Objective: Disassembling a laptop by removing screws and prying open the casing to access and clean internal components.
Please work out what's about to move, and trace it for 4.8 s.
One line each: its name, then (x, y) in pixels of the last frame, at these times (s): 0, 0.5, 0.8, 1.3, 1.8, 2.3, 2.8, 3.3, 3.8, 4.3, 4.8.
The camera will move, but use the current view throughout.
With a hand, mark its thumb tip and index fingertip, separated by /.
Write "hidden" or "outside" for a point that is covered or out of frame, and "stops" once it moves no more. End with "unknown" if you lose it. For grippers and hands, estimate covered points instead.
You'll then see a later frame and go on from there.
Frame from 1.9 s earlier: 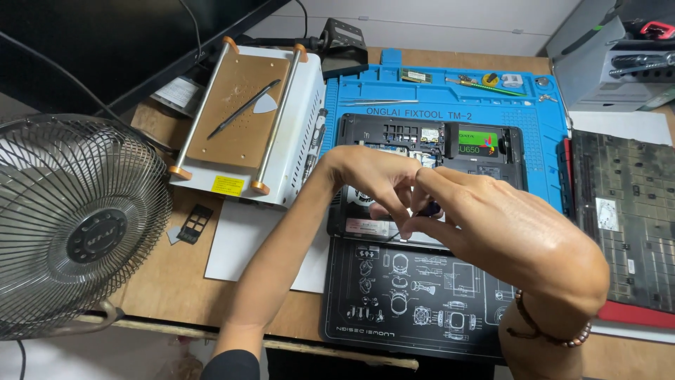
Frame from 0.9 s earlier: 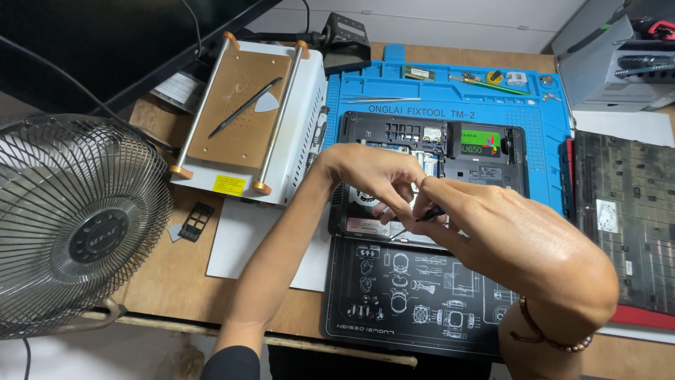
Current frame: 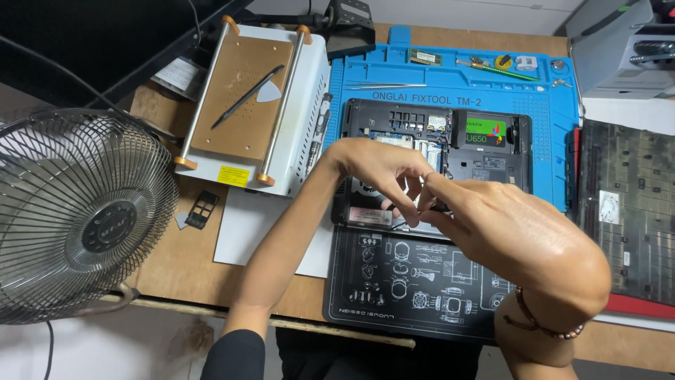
black precision screwdriver with blue cap: (424, 213) (423, 212) (426, 207) (505, 174) (521, 174) (573, 179) (575, 177) (574, 178) (558, 172) (544, 174) (539, 209)
left hand: (417, 224)/(426, 219) (413, 211)/(428, 215) (405, 224)/(425, 215) (411, 195)/(427, 190) (418, 179)/(419, 181) (396, 118)/(391, 119) (386, 68)/(391, 81) (408, 61)/(416, 58) (441, 105)/(433, 121) (535, 195)/(545, 184) (528, 223)/(525, 221)
right hand: (423, 219)/(409, 178) (414, 217)/(431, 213) (417, 213)/(406, 179) (512, 187)/(519, 172) (530, 183)/(536, 171) (583, 190)/(588, 171) (583, 186)/(588, 172) (579, 189)/(590, 175) (563, 182)/(576, 170) (546, 182)/(559, 173) (555, 211)/(563, 194)

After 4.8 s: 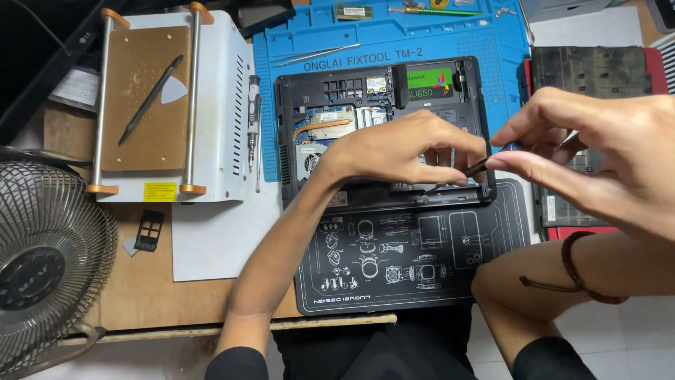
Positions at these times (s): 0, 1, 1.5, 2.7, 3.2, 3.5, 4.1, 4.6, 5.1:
black precision screwdriver with blue cap: (479, 167) (472, 183) (459, 189) (469, 201) (472, 205) (474, 201) (475, 198) (475, 191) (471, 191)
left hand: (471, 183)/(469, 182) (465, 194)/(471, 197) (456, 199)/(475, 204) (460, 209)/(454, 212) (462, 219)/(471, 213) (465, 224)/(455, 194) (470, 219)/(464, 199) (468, 202)/(473, 204) (464, 205)/(470, 205)
right hand: (493, 167)/(500, 146) (487, 182)/(500, 173) (477, 189)/(492, 178) (486, 209)/(504, 205) (490, 224)/(494, 213) (484, 224)/(506, 202) (487, 216)/(475, 195) (485, 208)/(478, 189) (484, 202)/(483, 198)

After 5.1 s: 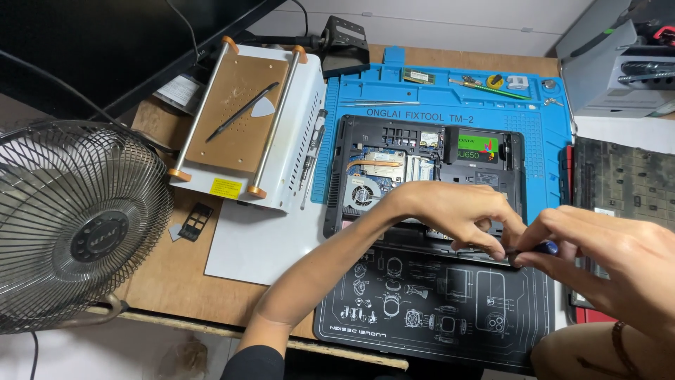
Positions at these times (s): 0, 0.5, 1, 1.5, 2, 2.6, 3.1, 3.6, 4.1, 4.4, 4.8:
black precision screwdriver with blue cap: (513, 250) (512, 250) (510, 252) (509, 251) (508, 249) (530, 234) (540, 225) (550, 224) (545, 227) (543, 229) (540, 231)
left hand: (504, 262)/(509, 263) (503, 259)/(512, 260) (503, 263)/(509, 261) (500, 266)/(511, 257) (502, 267)/(511, 257) (465, 253)/(477, 235) (454, 219)/(456, 221) (466, 215)/(464, 213) (463, 211)/(457, 209) (466, 203)/(450, 193) (469, 198)/(456, 195)
right hand: (524, 264)/(522, 259) (521, 264)/(525, 264) (519, 263)/(520, 263) (516, 262)/(515, 259) (519, 258)/(512, 259) (552, 251)/(547, 240) (570, 243)/(572, 223) (589, 236)/(586, 221) (577, 239)/(581, 226) (575, 249)/(575, 224) (570, 248)/(573, 228)

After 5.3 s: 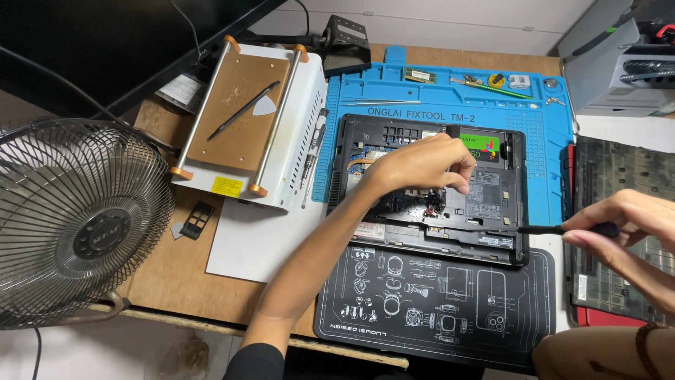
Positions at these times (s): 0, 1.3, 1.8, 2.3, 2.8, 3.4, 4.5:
black precision screwdriver with blue cap: (536, 230) (535, 230) (544, 238) (565, 237) (555, 238) (542, 230) (530, 239)
left hand: (469, 192)/(452, 190) (470, 181)/(452, 186) (426, 129)/(419, 140) (400, 92)/(397, 103) (490, 167)/(492, 157) (535, 240)/(540, 240) (522, 255)/(527, 258)
right hand: (570, 250)/(568, 224) (566, 252)/(561, 225) (576, 256)/(564, 238) (594, 253)/(585, 242) (567, 243)/(576, 236) (543, 230)/(557, 224) (537, 252)/(540, 249)

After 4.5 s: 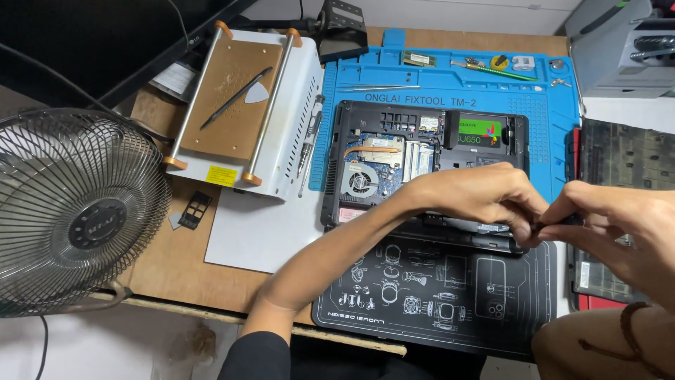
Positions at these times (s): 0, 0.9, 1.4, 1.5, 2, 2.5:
left hand: (525, 242)/(531, 245) (539, 244)/(547, 245) (534, 245)/(543, 245) (535, 253)/(547, 239) (533, 254)/(542, 243) (533, 248)/(546, 238)

